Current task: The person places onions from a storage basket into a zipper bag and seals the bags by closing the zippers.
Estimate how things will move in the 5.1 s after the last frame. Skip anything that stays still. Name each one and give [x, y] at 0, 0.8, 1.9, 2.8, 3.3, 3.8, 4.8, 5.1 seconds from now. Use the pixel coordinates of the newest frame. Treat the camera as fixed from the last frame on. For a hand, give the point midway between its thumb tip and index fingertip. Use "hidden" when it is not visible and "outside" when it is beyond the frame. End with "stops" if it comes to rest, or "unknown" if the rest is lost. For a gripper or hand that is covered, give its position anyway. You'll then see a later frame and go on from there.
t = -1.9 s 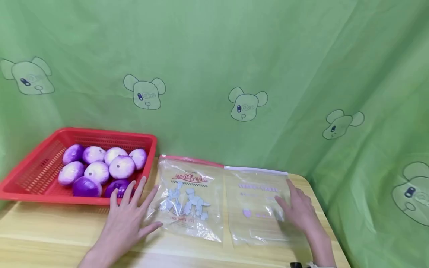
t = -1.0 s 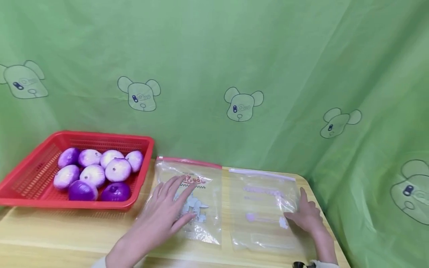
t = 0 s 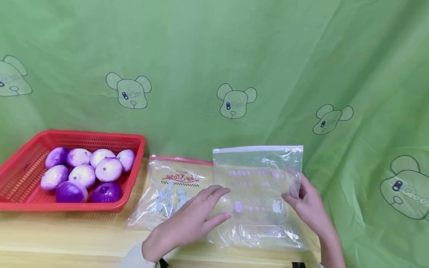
clear zipper bag with white zip: [259, 197] [215, 190] [226, 222] [240, 209] [244, 191] [234, 190] [228, 192] [226, 193]
left hand: [241, 200] [211, 168] [240, 211] [249, 213] [215, 182] [232, 195] [204, 192] [203, 195]
right hand: [292, 182] [251, 213] [243, 211] [272, 203] [297, 182] [262, 189] [264, 176] [253, 188]

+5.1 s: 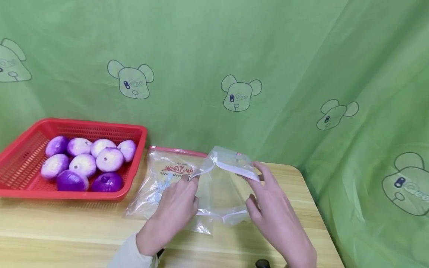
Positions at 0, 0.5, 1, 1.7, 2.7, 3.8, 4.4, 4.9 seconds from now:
clear zipper bag with white zip: [228, 186] [222, 192] [223, 198] [221, 192] [228, 191] [225, 191] stops
left hand: [205, 188] [206, 188] [206, 188] [203, 186] [183, 171] [131, 168] [130, 177] [131, 176]
right hand: [255, 181] [248, 184] [240, 195] [242, 189] [249, 185] [246, 182] stops

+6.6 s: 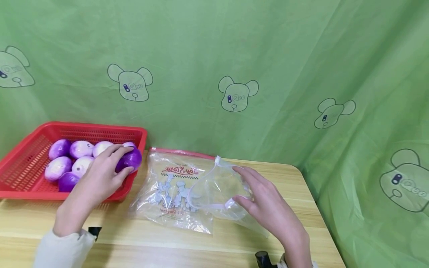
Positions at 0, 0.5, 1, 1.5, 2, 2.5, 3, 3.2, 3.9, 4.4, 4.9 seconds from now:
clear zipper bag with white zip: [221, 192] [222, 192] [217, 193] [215, 193] [215, 195] [214, 196] [214, 195] [216, 192] [221, 178] [222, 180] [223, 182]
dark purple onion: [128, 160] [151, 164] [173, 179] [187, 192] [194, 199] [196, 203] [201, 206] [204, 200] [210, 184] [207, 191] [215, 196]
left hand: [144, 158] [167, 164] [189, 180] [203, 194] [209, 201] [206, 199] [205, 199] [203, 200] [207, 192] [208, 199] [211, 208]
right hand: [244, 181] [245, 181] [240, 184] [237, 186] [232, 188] [230, 190] [231, 189] [233, 186] [247, 178] [255, 178] [250, 179]

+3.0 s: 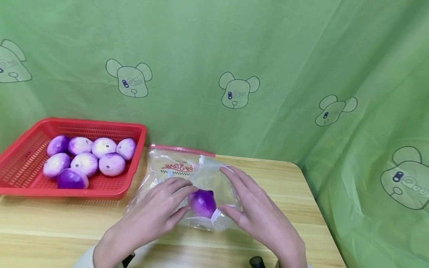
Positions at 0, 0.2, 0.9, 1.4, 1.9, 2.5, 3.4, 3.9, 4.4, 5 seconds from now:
clear zipper bag with white zip: [214, 193] [216, 189] [221, 175] [223, 177] [224, 179] [227, 181] [223, 182] [222, 184] stops
dark purple onion: [202, 203] [205, 198] [210, 182] [207, 188] [215, 193] [215, 191] [217, 195] stops
left hand: [205, 197] [204, 198] [208, 189] [209, 197] [212, 206] [207, 199] [133, 151] [103, 154] [91, 174] [99, 175]
right hand: [231, 187] [234, 184] [248, 175] [256, 176] [251, 176] stops

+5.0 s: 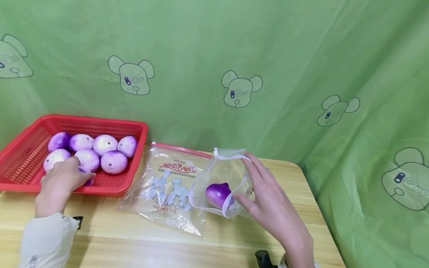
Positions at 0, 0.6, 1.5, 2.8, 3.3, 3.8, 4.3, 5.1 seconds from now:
dark purple onion: [219, 195] [219, 195] [219, 195] [202, 210] [202, 199] [210, 187] [208, 189] [215, 200]
purple and white onion: [80, 178] [85, 175] [130, 152] [205, 189] [223, 178] [236, 171] [236, 180] [242, 186]
left hand: [100, 173] [105, 168] [149, 151] [215, 193] [211, 193] [203, 188] [198, 185] [176, 164]

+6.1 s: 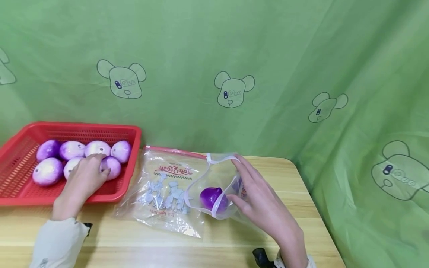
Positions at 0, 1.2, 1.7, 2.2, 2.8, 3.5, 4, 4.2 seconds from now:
clear zipper bag with white zip: [220, 188] [219, 189] [219, 189] hidden hidden [212, 191] [209, 196] [210, 195]
dark purple onion: [214, 200] [214, 200] [214, 200] [214, 200] [214, 200] [205, 208] [199, 213] [198, 210]
purple and white onion: [109, 167] [108, 174] [106, 167] [109, 162] [130, 158] [191, 190] [203, 188] [210, 180]
left hand: [121, 163] [123, 166] [124, 161] [127, 158] [147, 154] [202, 188] [207, 196] [207, 196]

